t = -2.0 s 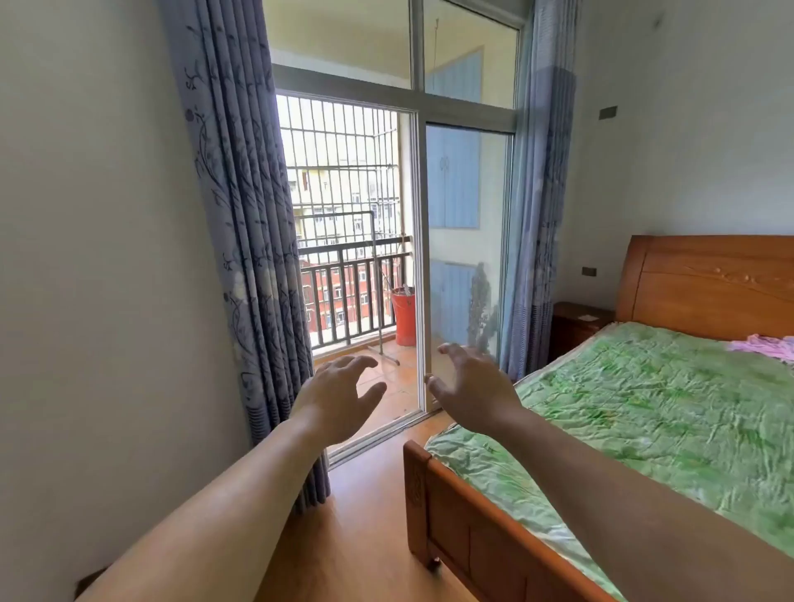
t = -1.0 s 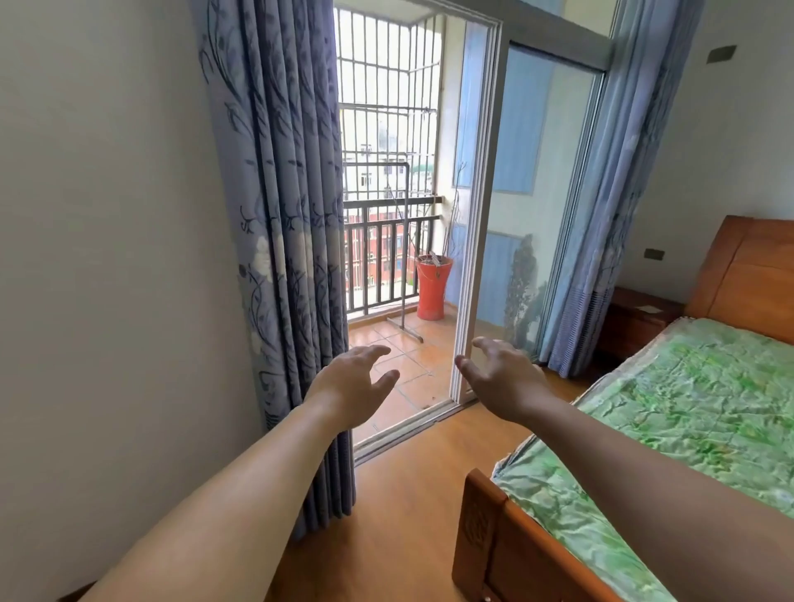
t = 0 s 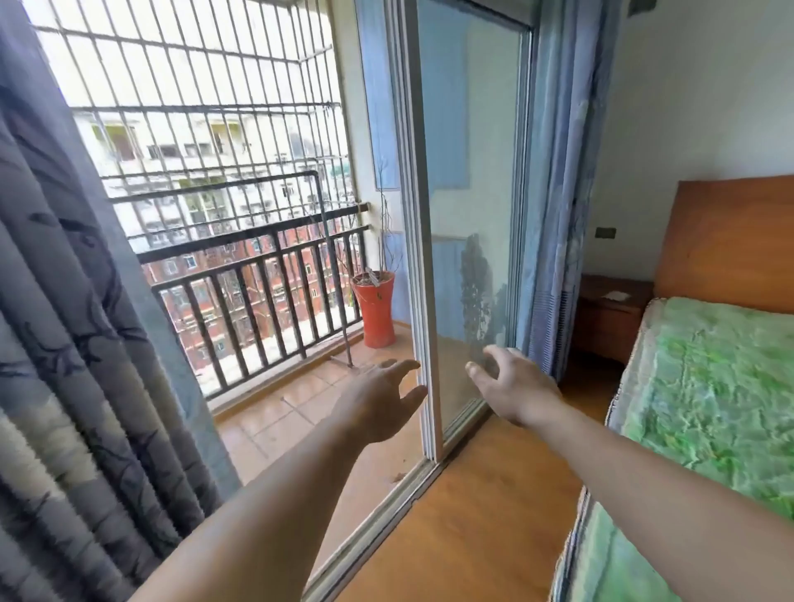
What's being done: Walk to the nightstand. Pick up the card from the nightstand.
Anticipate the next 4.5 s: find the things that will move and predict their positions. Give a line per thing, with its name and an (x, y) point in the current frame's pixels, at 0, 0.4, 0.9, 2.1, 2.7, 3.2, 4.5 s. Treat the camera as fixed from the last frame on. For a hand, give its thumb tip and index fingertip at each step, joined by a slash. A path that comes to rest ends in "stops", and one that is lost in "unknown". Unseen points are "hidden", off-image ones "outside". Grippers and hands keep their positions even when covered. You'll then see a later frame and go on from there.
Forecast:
left hand: (428, 383)/(421, 359) (427, 322)/(427, 309) (415, 268)/(417, 261) (570, 230)/(572, 226) (596, 221)/(599, 219) (610, 212)/(613, 207) (610, 281)/(610, 280)
right hand: (467, 359)/(483, 346) (461, 308)/(476, 306) (446, 264)/(461, 265) (587, 229)/(597, 230) (605, 223)/(615, 225) (615, 209)/(625, 210) (609, 292)/(616, 289)

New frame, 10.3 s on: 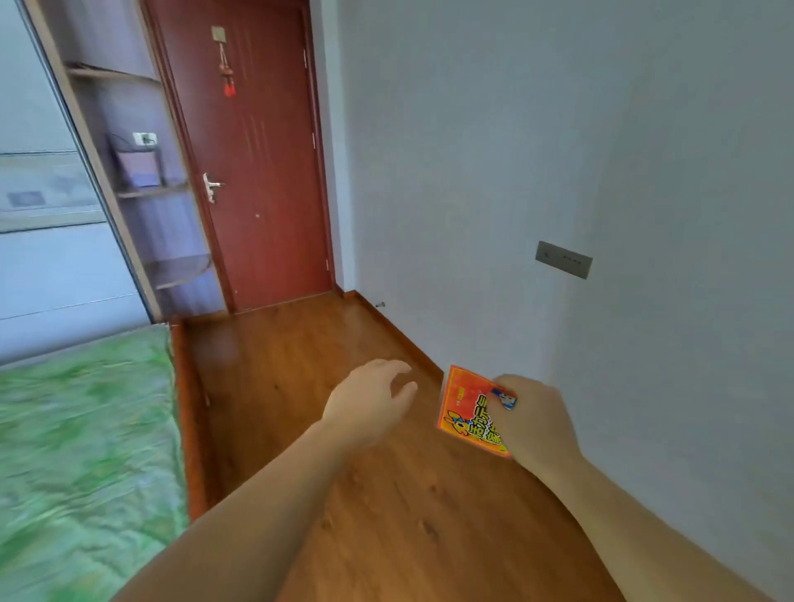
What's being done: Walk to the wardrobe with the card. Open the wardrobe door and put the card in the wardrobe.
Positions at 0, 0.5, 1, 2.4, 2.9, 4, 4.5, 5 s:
orange card packet with white printed back: (476, 411) (483, 308) (361, 263) (193, 195) (137, 179) (102, 171) (95, 175) (87, 181)
white sliding wardrobe door with tree pattern: (43, 186) (43, 186) (43, 186) (43, 186) (43, 186) (11, 171) outside outside
left hand: (416, 379)/(412, 363) (442, 302)/(433, 299) (328, 268)/(323, 265) (173, 200)/(169, 200) (113, 182)/(105, 177) (90, 177)/(84, 160) (68, 179)/(67, 160) (52, 179)/(46, 160)
right hand: (490, 391)/(484, 397) (487, 294)/(485, 297) (361, 252)/(363, 254) (194, 188)/(197, 191) (139, 172)/(140, 176) (103, 164)/(103, 167) (94, 168)/(95, 171) (86, 175)/(88, 178)

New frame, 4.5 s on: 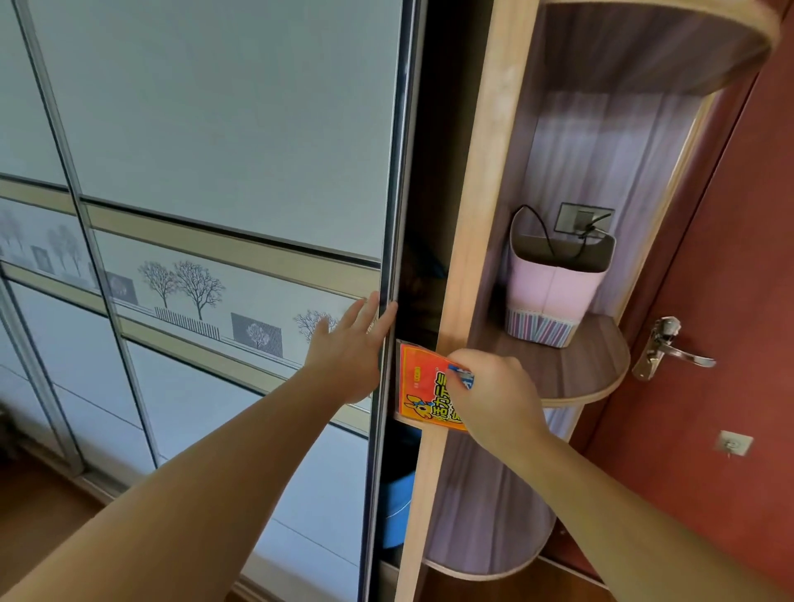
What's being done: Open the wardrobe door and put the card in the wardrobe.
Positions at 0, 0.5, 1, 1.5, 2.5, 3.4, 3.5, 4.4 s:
orange card packet with white printed back: (432, 389) (402, 390) (371, 379) (362, 411) (394, 389) (402, 372) (401, 373) hidden
white sliding wardrobe door with tree pattern: (242, 298) (211, 290) (202, 299) (208, 314) (208, 314) (208, 314) (208, 314) (194, 293)
left hand: (365, 357)/(392, 296) (331, 343)/(349, 284) (320, 377)/(332, 326) (328, 412)/(346, 391) (364, 404)/(371, 385) (375, 375)/(379, 359) (371, 375)/(377, 358) (304, 347)/(306, 322)
right hand: (442, 364)/(440, 368) (409, 371)/(411, 374) (394, 371)/(384, 376) (375, 396)/(368, 395) (381, 416)/(383, 411) (375, 408)/(393, 381) (371, 411)/(394, 376) (353, 381)/(339, 343)

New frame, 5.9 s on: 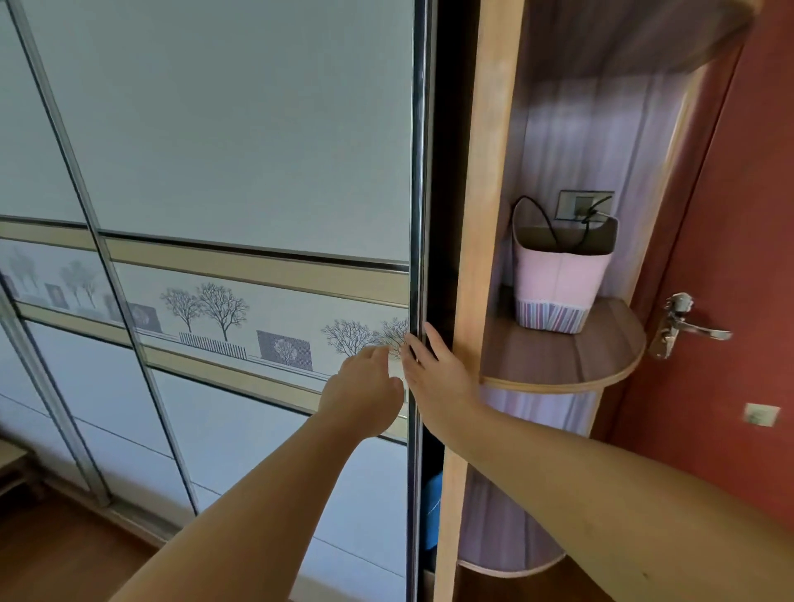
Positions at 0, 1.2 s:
right hand: (415, 394)/(396, 351) (403, 398)/(418, 359)

